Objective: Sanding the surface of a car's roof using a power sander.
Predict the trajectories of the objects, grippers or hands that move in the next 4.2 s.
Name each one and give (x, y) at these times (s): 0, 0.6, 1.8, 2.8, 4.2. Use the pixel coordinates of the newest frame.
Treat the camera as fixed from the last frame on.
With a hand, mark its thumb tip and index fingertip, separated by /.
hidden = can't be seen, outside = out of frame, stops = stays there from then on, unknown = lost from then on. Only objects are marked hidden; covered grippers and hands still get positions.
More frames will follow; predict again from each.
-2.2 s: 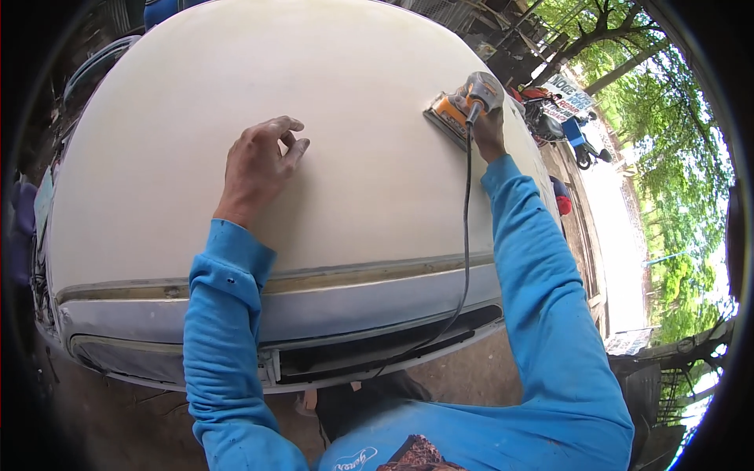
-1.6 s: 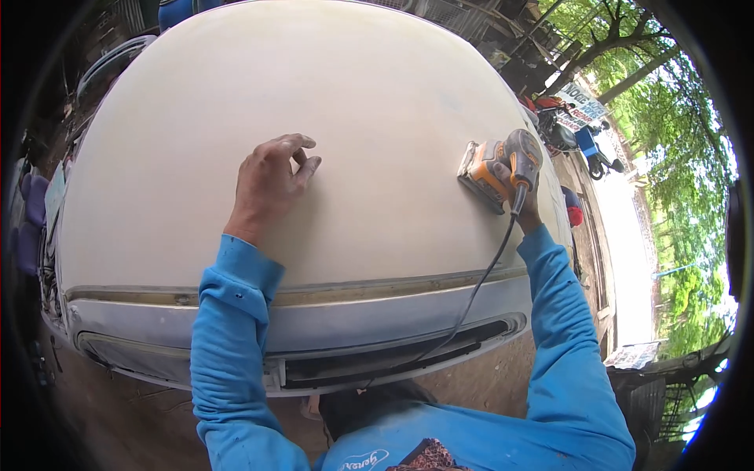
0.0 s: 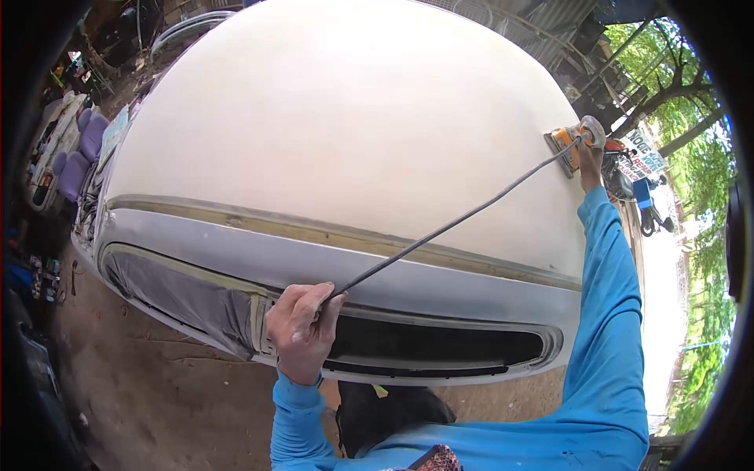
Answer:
orange and grey corded power sander: (575, 144) (394, 19) (537, 96) (410, 56) (588, 212)
left hand: (339, 292)/(327, 286) (305, 287)/(293, 278) (380, 308)/(375, 299) (289, 336)/(281, 337) (443, 360)/(446, 344)
right hand: (573, 129)/(580, 122) (383, 12)/(392, 4) (534, 90)/(541, 84) (398, 55)/(411, 41) (583, 203)/(593, 193)

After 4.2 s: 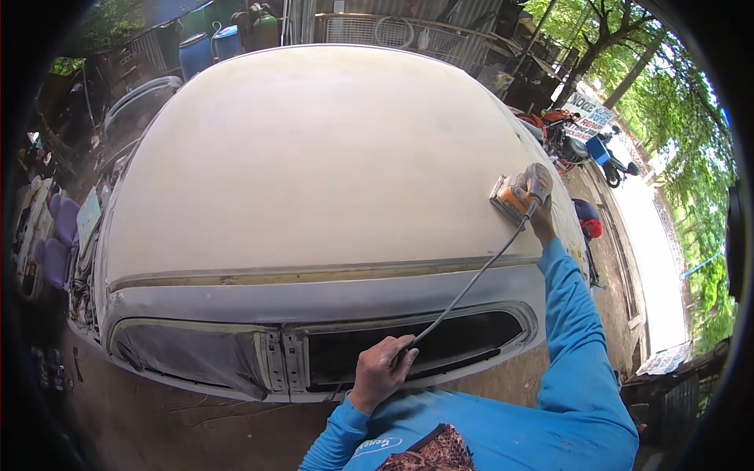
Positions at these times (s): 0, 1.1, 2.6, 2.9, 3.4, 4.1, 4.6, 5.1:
orange and grey corded power sander: (522, 193) (285, 169) (288, 189) (445, 184) (527, 198) (533, 189) (546, 207) (550, 197)
left hand: (414, 350)/(412, 336) (314, 369)/(308, 362) (320, 349)/(307, 327) (402, 321)/(397, 282) (530, 200)/(539, 168) (542, 181)/(545, 161) (555, 200)/(561, 179) (558, 196)/(563, 177)
right hand: (514, 187)/(523, 175) (271, 181)/(275, 148) (277, 218)/(298, 168) (427, 190)/(451, 161) (514, 224)/(536, 207) (538, 270)/(547, 262) stops

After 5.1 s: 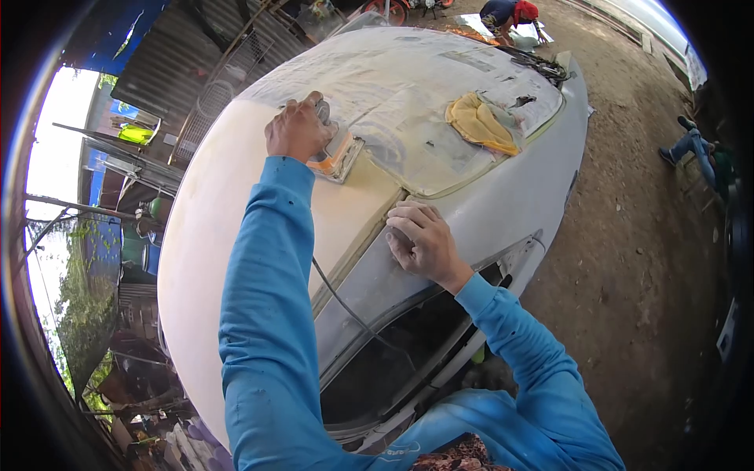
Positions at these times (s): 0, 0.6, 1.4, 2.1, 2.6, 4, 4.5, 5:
orange and grey corded power sander: (330, 141) (364, 166) (373, 165) (360, 187) (359, 184) (384, 184) (341, 207) (321, 202)
left hand: (333, 128)/(320, 99) (361, 150)/(348, 114) (379, 154)/(370, 112) (359, 177)/(347, 136) (358, 174)/(347, 134) (378, 171)/(366, 128) (343, 198)/(330, 157) (319, 192)/(303, 154)
right hand: (394, 234)/(393, 222) (395, 233)/(394, 221) (397, 232)/(396, 223) (397, 230)/(398, 222) (398, 230)/(398, 222) (400, 230)/(400, 225) (408, 230)/(408, 222) (409, 229)/(409, 223)

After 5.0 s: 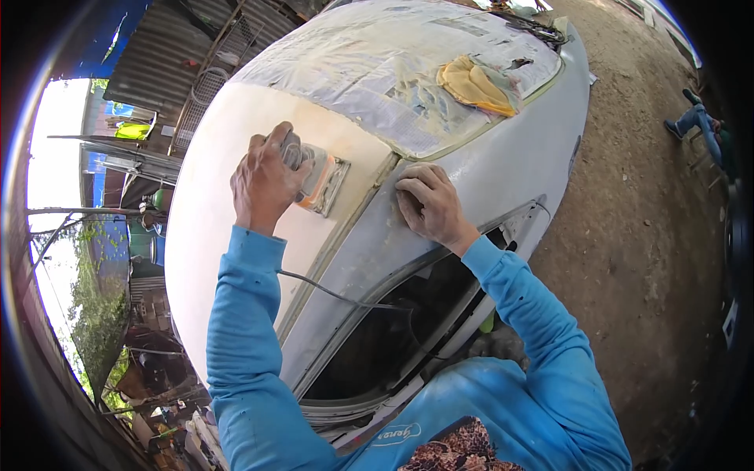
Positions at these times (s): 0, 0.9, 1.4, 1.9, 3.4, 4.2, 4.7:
orange and grey corded power sander: (311, 172) (339, 171) (313, 128) (308, 111) (310, 107) (331, 121) (344, 152)
left hand: (309, 163)/(290, 126) (333, 167)/(318, 126) (310, 112)/(291, 84) (310, 95)/(290, 70) (312, 94)/(301, 65) (329, 107)/(315, 75) (330, 124)/(314, 102)
right hand: (403, 194)/(402, 188) (403, 196)/(400, 187) (403, 196)/(401, 186) (406, 195)/(402, 187) (410, 194)/(404, 186) (406, 195)/(401, 183) (321, 165)/(340, 88)

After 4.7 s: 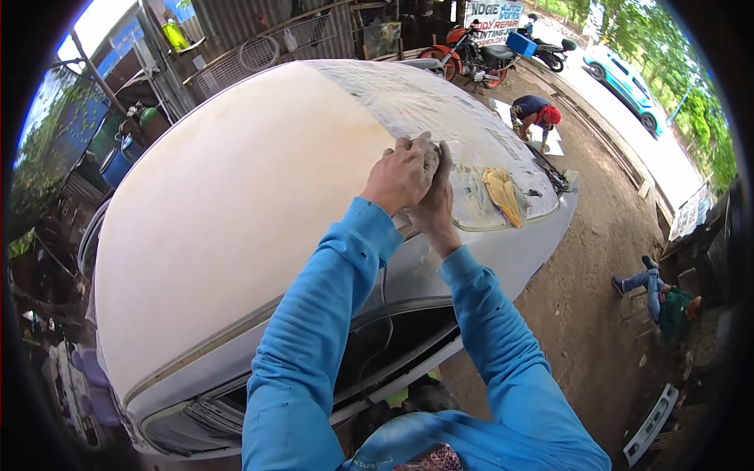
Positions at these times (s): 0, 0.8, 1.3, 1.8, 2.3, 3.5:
orange and grey corded power sander: (418, 188) (333, 177) (397, 152) (368, 156) (345, 146) (358, 150)
left hand: (430, 163)/(420, 138) (419, 349)/(412, 339) (287, 435)/(285, 433) (271, 465)/(271, 464) outside outside
right hand: (390, 186)/(445, 144) (313, 185)/(330, 140) (385, 155)/(397, 126) (355, 156)/(362, 131) (332, 140)/(330, 125) (348, 146)/(350, 128)

